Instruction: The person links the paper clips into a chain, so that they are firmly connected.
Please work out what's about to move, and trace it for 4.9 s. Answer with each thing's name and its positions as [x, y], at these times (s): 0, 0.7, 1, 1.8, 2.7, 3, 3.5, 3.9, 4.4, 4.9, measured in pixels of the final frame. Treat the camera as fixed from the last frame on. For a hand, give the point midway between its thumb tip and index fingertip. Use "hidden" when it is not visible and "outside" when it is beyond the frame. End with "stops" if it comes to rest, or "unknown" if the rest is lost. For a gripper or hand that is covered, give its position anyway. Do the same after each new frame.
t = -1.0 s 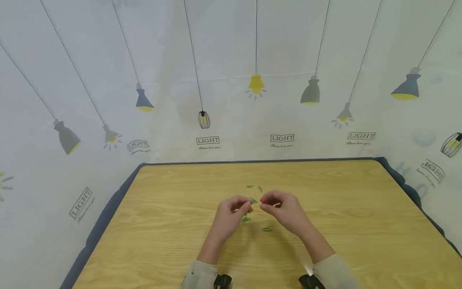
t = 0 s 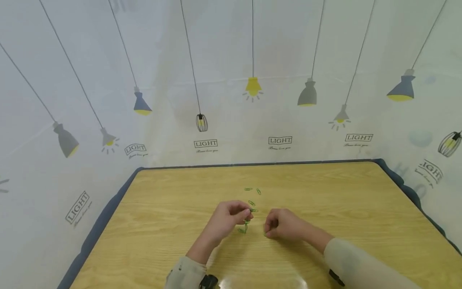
green paper clip: [265, 233] [269, 200] [262, 198] [257, 208] [258, 210] [259, 212] [259, 206] [258, 202] [257, 204] [255, 206]
right hand: [265, 230] [268, 199] [263, 195] [259, 205] [258, 206] [258, 207] [261, 202] [259, 199] [259, 202] [258, 204]

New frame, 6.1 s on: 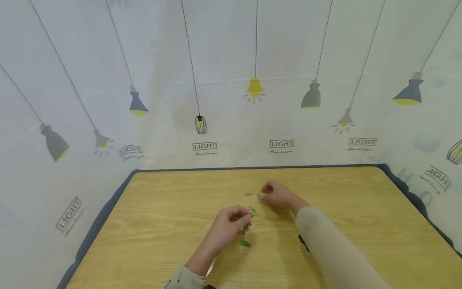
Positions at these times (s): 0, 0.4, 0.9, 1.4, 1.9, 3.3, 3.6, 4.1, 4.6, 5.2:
green paper clip: [259, 197] [259, 196] [258, 199] [260, 198] [257, 200] [257, 216] [256, 219] [255, 222] [256, 214] [256, 223]
right hand: [259, 192] [258, 194] [260, 199] [262, 199] [258, 198] [259, 213] [254, 214] [256, 211] [256, 210] [257, 216]

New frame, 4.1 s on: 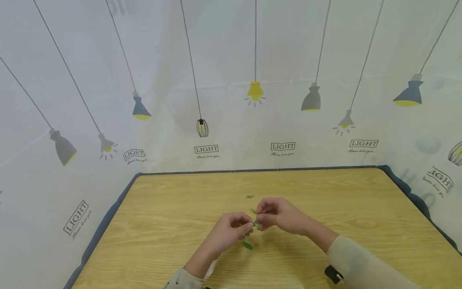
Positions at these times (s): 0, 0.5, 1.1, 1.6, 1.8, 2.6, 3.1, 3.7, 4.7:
left hand: [254, 220] [254, 220] [253, 220] [252, 223] [255, 223] [251, 223] [246, 228] [241, 229] [247, 234]
right hand: [257, 213] [257, 212] [258, 218] [261, 215] [260, 215] [255, 218] [253, 202] [254, 208] [257, 208]

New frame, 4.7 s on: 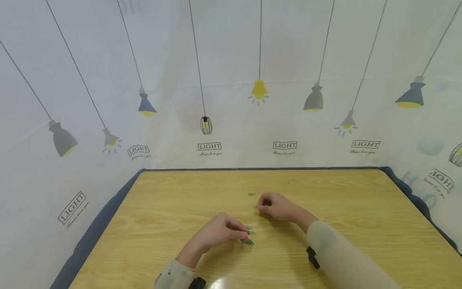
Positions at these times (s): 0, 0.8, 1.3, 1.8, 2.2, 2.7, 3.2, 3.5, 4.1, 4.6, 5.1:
green paper clip: [256, 207] [266, 209] [255, 220] [255, 226] [256, 228] [258, 223] [254, 221] [253, 219] [250, 217] [248, 216] hidden
left hand: [248, 230] [254, 221] [253, 221] [252, 223] [252, 224] [250, 223] [256, 221] [254, 216] [248, 217] stops
right hand: [258, 205] [266, 206] [255, 214] [255, 220] [255, 221] [259, 217] [256, 216] [254, 214] [252, 213] [254, 210] [250, 215]

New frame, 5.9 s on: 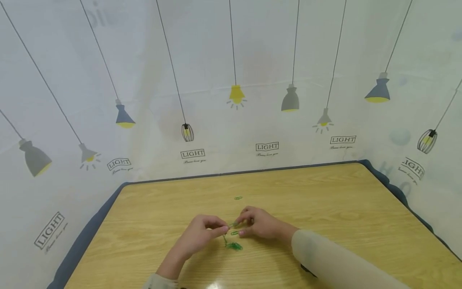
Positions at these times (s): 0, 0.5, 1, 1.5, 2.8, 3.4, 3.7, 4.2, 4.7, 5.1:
green paper clip chain: [231, 243] [230, 243] [230, 244] [232, 241] [238, 236] stops
green paper clip: [235, 233] [234, 233] [233, 231] hidden [256, 201] [250, 208] [248, 212] stops
left hand: [230, 223] [227, 224] [228, 226] [232, 223] [246, 212] [246, 216] stops
right hand: [236, 225] [235, 228] [237, 225] [241, 191] [257, 201] [253, 206] [250, 208] stops

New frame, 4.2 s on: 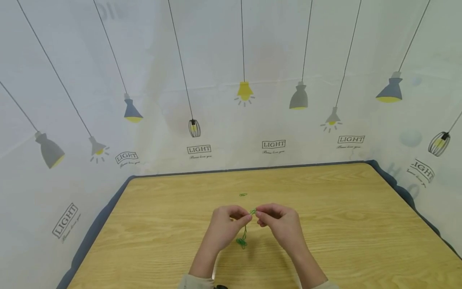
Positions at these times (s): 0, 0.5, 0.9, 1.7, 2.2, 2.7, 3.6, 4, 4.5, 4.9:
left hand: [251, 213] [251, 214] [251, 215] [251, 215] [248, 215] [256, 205] [249, 208] [245, 209] stops
right hand: [256, 208] [254, 208] [254, 208] [257, 208] [260, 206] [256, 203] [256, 191] [248, 185] [244, 184] [242, 191]

